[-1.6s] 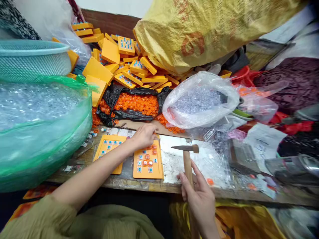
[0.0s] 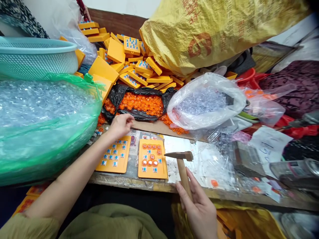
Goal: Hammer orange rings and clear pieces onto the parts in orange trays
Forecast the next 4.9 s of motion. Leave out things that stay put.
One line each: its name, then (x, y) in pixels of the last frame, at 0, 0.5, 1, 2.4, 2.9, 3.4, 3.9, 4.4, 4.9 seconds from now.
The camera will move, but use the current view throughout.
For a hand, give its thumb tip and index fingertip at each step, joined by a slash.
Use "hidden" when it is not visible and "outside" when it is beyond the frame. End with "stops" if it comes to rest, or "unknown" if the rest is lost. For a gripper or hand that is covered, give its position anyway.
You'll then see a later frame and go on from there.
wooden-handled hammer: (185, 182) (169, 191) (164, 189) (193, 186) stops
orange tray with parts: (152, 159) (152, 159) (152, 159) (158, 161) (161, 163) (160, 165) (159, 168) (162, 174) (161, 175)
left hand: (133, 125)/(135, 123) (146, 171)/(151, 170) (144, 170)/(149, 171) (155, 163)/(153, 153) (159, 173)/(151, 149) (162, 180)/(147, 153) (165, 183)/(151, 158) (160, 172)/(157, 159) (154, 168)/(152, 159)
right hand: (178, 183)/(184, 169) (169, 201)/(167, 181) (168, 202)/(162, 181) (212, 174)/(212, 172) (173, 183)/(172, 180) (166, 182)/(178, 181) (214, 171)/(203, 165) (168, 174)/(164, 171) (168, 170)/(180, 158)

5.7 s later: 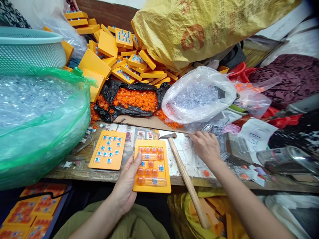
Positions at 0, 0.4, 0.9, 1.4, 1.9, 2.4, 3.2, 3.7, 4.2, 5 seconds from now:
orange tray with parts: (152, 166) (150, 164) (150, 164) (151, 169) (148, 163) (150, 163) (149, 163) (149, 163) (147, 165) (144, 163)
left hand: (142, 153)/(144, 151) (142, 154)/(142, 149) (146, 158)/(144, 152) (147, 160)/(147, 153) (144, 157)/(142, 150) (148, 160)/(143, 149) (146, 163)/(143, 152) (149, 165)/(143, 153) (142, 167)/(138, 155) (140, 164)/(136, 152)
right hand: (195, 140)/(188, 141) (181, 145)/(181, 142) (183, 105)/(182, 103) (186, 103)/(186, 98) (171, 159)/(162, 158) (165, 168)/(167, 161) (158, 166)/(155, 151) (159, 167)/(155, 149) (162, 177)/(166, 156) (160, 171)/(164, 166)

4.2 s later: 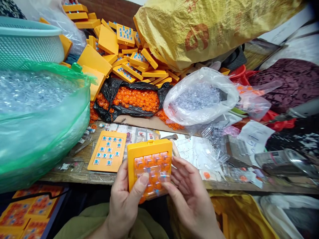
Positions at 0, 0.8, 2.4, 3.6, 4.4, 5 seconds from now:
orange tray with parts: (150, 169) (147, 166) (141, 165) (142, 163) (90, 157) (112, 149)
orange tray with parts: (108, 151) (108, 151) (108, 151) (108, 151) (108, 151) (148, 153)
left hand: (145, 172)/(140, 158) (144, 168)/(139, 154) (140, 157)/(144, 153) (136, 154)/(140, 146) (85, 144)/(88, 135) (110, 140)/(111, 135)
right hand: (166, 182)/(170, 159) (164, 175)/(169, 170) (33, 75)/(42, 99) (141, 175)/(138, 163) (125, 157)/(132, 141) (155, 161)/(164, 147)

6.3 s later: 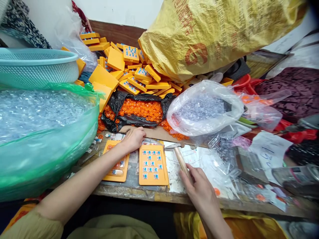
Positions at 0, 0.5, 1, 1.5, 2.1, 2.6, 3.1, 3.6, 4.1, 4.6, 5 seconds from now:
wooden-handled hammer: (186, 173) (181, 176) (170, 172) (177, 170) (176, 174) (177, 173) (179, 174) (181, 175) (181, 179) (182, 174) (181, 175)
left hand: (143, 138)/(146, 140) (141, 132)/(143, 134) (144, 153)/(149, 137) (144, 137)/(146, 130) (149, 131)/(151, 131) (150, 152)/(153, 139) (150, 139)/(151, 132) (152, 132)/(155, 133) (150, 134)/(151, 138) (156, 153)/(159, 141) (154, 140)/(154, 132)
right hand: (183, 171)/(183, 165) (177, 176)/(178, 166) (170, 176)/(167, 157) (169, 171)/(177, 156) (164, 175)/(175, 161) (174, 176)/(176, 159) (173, 174)/(177, 160) (169, 174)/(180, 161) (169, 175)/(179, 161) (176, 176)/(178, 158) (173, 175)/(179, 161)

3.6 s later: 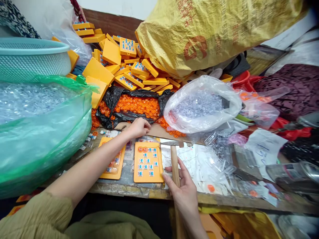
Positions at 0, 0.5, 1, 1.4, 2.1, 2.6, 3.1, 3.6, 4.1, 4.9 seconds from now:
left hand: (148, 130)/(151, 130) (146, 131)/(147, 135) (152, 150)/(155, 138) (150, 137)/(150, 129) (149, 132)/(151, 132) (154, 151)/(159, 138) (153, 151)/(155, 134) (139, 126)/(142, 126) (151, 142)/(155, 133) (154, 156)/(160, 140)
right hand: (164, 172)/(175, 158) (164, 172)/(175, 158) (171, 173)/(173, 156) (168, 172)/(174, 158) (164, 173)/(176, 159) (176, 175)/(179, 158) (172, 177)/(169, 160) (174, 171)/(182, 159) (173, 174)/(180, 160) (177, 186)/(176, 167)

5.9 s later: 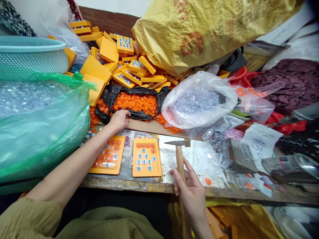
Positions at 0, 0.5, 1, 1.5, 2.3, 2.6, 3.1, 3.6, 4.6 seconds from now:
wooden-handled hammer: (181, 171) (180, 170) (169, 176) (167, 176) (180, 176) (178, 176) (168, 183) (159, 181) (176, 171)
left hand: (129, 120)/(131, 117) (134, 127)/(138, 125) (144, 156)/(150, 141) (146, 158)/(149, 141) (144, 125)/(146, 125) (143, 128)/(146, 124) (137, 162)/(142, 146) (134, 162)/(142, 146) (146, 143)/(150, 137)
right hand: (175, 170)/(183, 157) (174, 170)/(182, 157) (168, 183)/(167, 165) (168, 184)/(165, 166) (174, 176)/(182, 163) (173, 177)/(181, 162) (165, 191)/(163, 172) (163, 193)/(155, 173) (169, 174)/(176, 159)

